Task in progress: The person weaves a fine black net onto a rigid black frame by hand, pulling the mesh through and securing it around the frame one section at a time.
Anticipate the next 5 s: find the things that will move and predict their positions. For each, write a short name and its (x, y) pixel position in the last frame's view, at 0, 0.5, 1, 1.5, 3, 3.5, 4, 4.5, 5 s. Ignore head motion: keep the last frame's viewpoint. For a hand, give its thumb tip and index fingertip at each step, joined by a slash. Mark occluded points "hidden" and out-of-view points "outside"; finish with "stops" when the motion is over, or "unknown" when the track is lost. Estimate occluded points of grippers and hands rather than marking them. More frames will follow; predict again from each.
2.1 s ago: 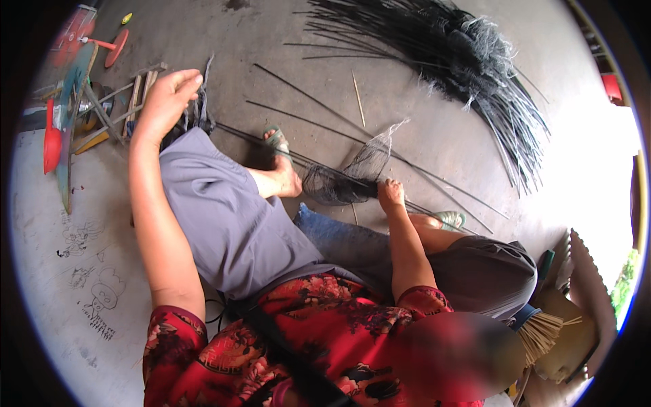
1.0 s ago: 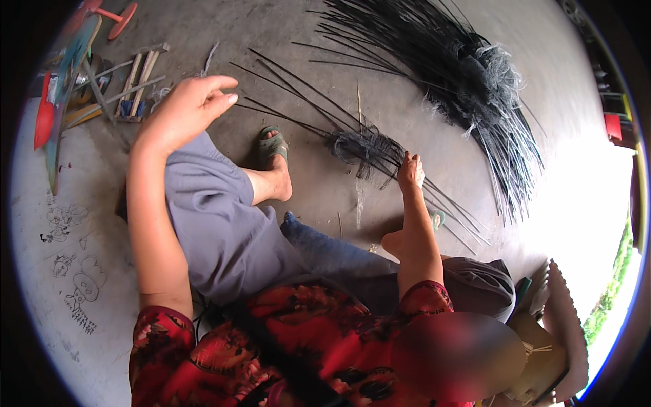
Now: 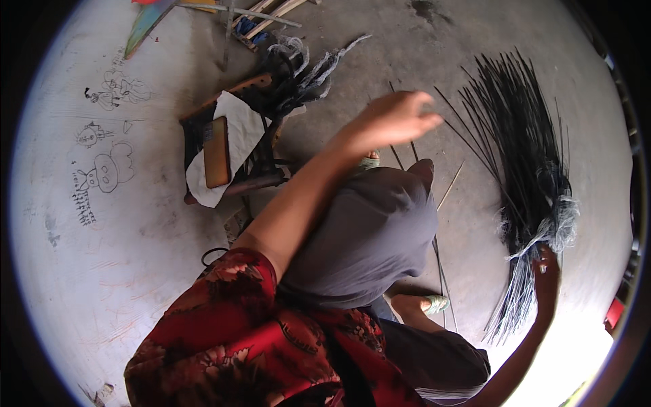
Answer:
fine black net with a pale end: hidden (308, 80) (499, 240) (482, 260) (457, 304) (519, 332) (537, 320) (544, 296) (529, 281)
left hand: (426, 125)/(413, 113) (337, 97)/(331, 97) (450, 240)/(463, 231) (316, 208)/(310, 200) (460, 295)/(459, 272) (500, 330)/(508, 322) (524, 319)/(526, 310) (542, 287)/(533, 292) (548, 246)/(543, 245)
right hand: (473, 252)/(476, 238) (455, 246)/(456, 231) (538, 249)/(528, 226) (554, 322)/(554, 316) (440, 306)/(443, 292) (528, 340)/(555, 320) (551, 331)/(559, 314) (552, 300)/(548, 294) (558, 293)/(554, 294)

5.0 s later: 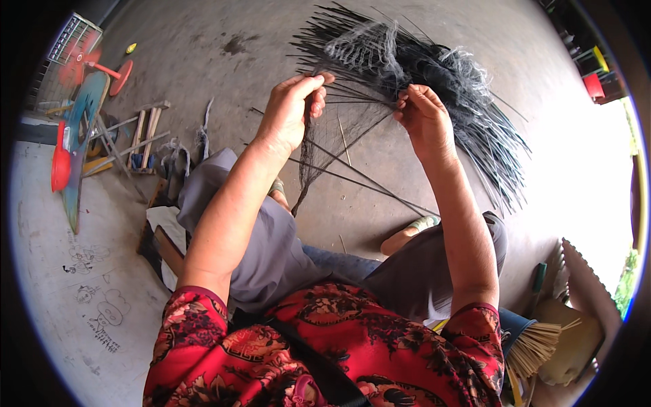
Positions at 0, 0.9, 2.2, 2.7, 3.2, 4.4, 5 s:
fine black net with a pale end: (351, 107) (329, 99) (353, 157) (367, 144) (358, 158) (345, 162) (330, 163)
left hand: (309, 77)/(319, 81) (333, 90)/(337, 94) (340, 124)/(334, 110) (343, 177)/(344, 174) (334, 190)/(334, 192) (336, 184)/(335, 187) (331, 173)/(332, 178)
right hand: (404, 85)/(402, 90) (359, 78)/(363, 68) (302, 184)/(311, 147) (400, 105)/(399, 104) (388, 128)/(383, 137) (369, 155)/(366, 157) (343, 174)/(343, 180)

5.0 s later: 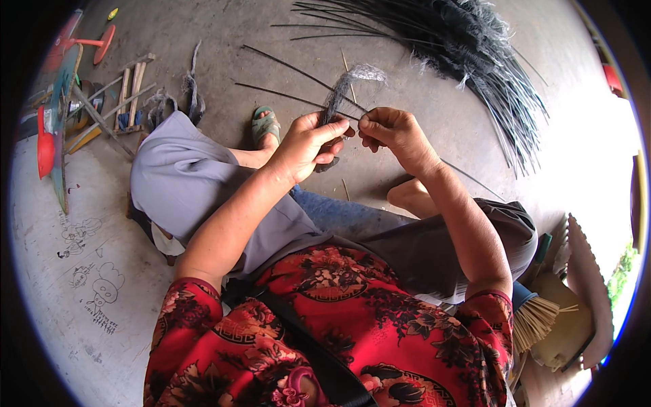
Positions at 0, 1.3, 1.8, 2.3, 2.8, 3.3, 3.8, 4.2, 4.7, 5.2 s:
fine black net with a pale end: (334, 107) (320, 103) (318, 108) (308, 104) (239, 43) (228, 60) (210, 77) (196, 102) (250, 106) (245, 103)
long thin black rod: (358, 106) (358, 106) (358, 106) (358, 106) (358, 106) (367, 116) (357, 112) (409, 108) (311, 193) (270, 190)
left hand: (334, 121)/(336, 127) (333, 127)/(325, 117) (323, 129)/(323, 130) (313, 108)/(318, 112) (248, 52)/(260, 55) (239, 64)/(249, 71) (225, 82)/(232, 86) (210, 92)/(216, 100) (266, 110)/(271, 114) (266, 117)/(272, 116)
right hand: (351, 122)/(351, 129) (347, 109)/(345, 121) (342, 110)/(335, 121) (333, 114)/(335, 122) (364, 120)/(367, 115) (373, 129)/(370, 124) (383, 125)/(379, 123) (417, 136)/(419, 132) (340, 159)/(339, 150) (328, 144)/(324, 133)

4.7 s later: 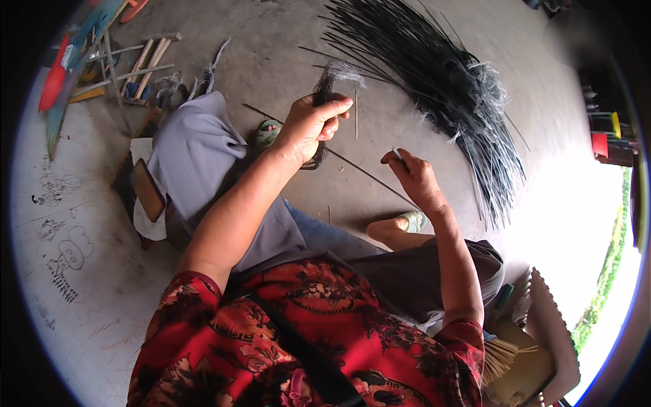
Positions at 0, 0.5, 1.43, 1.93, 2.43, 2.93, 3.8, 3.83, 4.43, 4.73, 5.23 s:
fine black net with a pale end: (324, 92) (325, 88) (341, 98) (377, 96) (378, 93) (388, 110) (393, 118) (396, 115) (386, 110) (360, 119) (347, 124)
long thin black rod: (400, 158) (381, 141) (377, 120) (427, 120) (436, 121) (440, 126) (427, 135) (430, 133) (393, 129) (352, 149) (331, 156)
smartphone in a brown case: (148, 190) (148, 190) (148, 190) (148, 190) (148, 190) (148, 190) (152, 188) (148, 189) (144, 196) (135, 199) (129, 196)
left hand: (338, 100)/(339, 105) (342, 104)/(342, 106) (352, 112)/(350, 109) (368, 108)/(380, 121) (377, 111)/(385, 125) (380, 119)/(389, 136) (143, 160)/(116, 167) (144, 166)/(117, 175) (135, 175)/(139, 179) (117, 189)/(126, 187) (109, 197)/(115, 191)
right hand: (377, 160)/(375, 153) (376, 143)/(375, 133) (374, 130)/(371, 116) (395, 130)/(395, 117) (398, 132)/(401, 122) (400, 133)/(402, 114) (389, 146)/(384, 126) (389, 145)/(384, 124) (383, 142)/(377, 121) (375, 150)/(366, 127) (369, 153)/(361, 129)

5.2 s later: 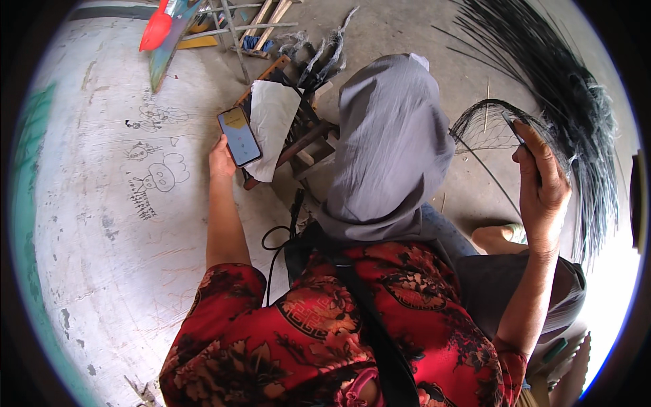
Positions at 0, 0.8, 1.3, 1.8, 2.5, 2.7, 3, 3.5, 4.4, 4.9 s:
fine black net with a pale end: (498, 112) (496, 116) (492, 118) (488, 121) (509, 119) (525, 114) (525, 136) (525, 106) (490, 75) (494, 62)
long thin black rod: (516, 132) (510, 133) (506, 135) (500, 137) (513, 139) (532, 134) (551, 137) (547, 131) (514, 107) (515, 107)
smartphone in a brown case: (239, 136) (250, 138) stops
left hand: (216, 135)/(224, 130) (231, 143)/(234, 136) (239, 163)/(239, 147) (240, 167)/(244, 150) (323, 116)/(332, 106) (489, 113)/(463, 76) (497, 89)/(485, 112) (480, 94)/(478, 120) (479, 80)/(486, 93) (478, 70)/(486, 80)
right hand: (514, 149)/(512, 121) (510, 152)/(507, 126) (506, 155)/(503, 128) (500, 156)/(496, 129) (511, 151)/(509, 126) (530, 148)/(530, 123) (547, 148)/(549, 129) (541, 142)/(543, 122) (515, 122)/(513, 104) (522, 124)/(517, 102)

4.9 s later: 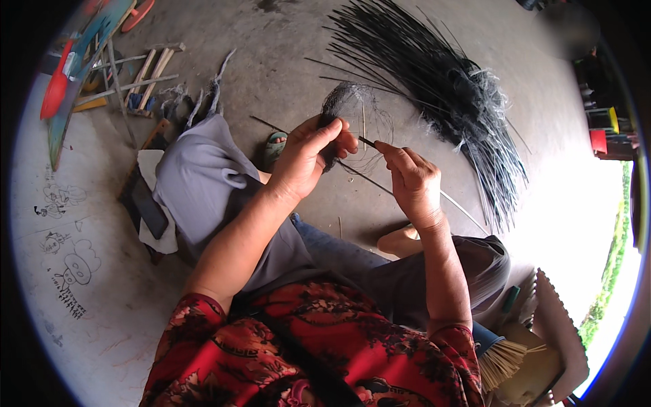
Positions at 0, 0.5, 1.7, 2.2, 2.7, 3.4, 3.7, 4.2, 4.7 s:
fine black net with a pale end: (344, 107) (351, 113) (348, 113) (351, 115) (343, 116) (343, 137) (339, 153) (321, 154) (315, 165)
long thin black rod: (371, 143) (374, 143) (368, 142) (373, 141) (367, 139) (364, 142) (375, 140) (349, 142) (349, 147)
left hand: (325, 123)/(336, 128) (329, 122)/(339, 128) (322, 118)/(331, 124) (328, 120)/(338, 124) (321, 122)/(332, 126) (325, 129)/(334, 139) (267, 144)/(275, 129) (126, 188)/(118, 195) (137, 193)/(131, 201)
right hand: (382, 157)/(372, 140) (385, 154)/(375, 143) (378, 154)/(371, 143) (385, 153)/(377, 142) (379, 151)/(369, 141) (369, 152)/(363, 147) (366, 155)/(358, 135) (352, 162)/(344, 142) (351, 165)/(343, 146)

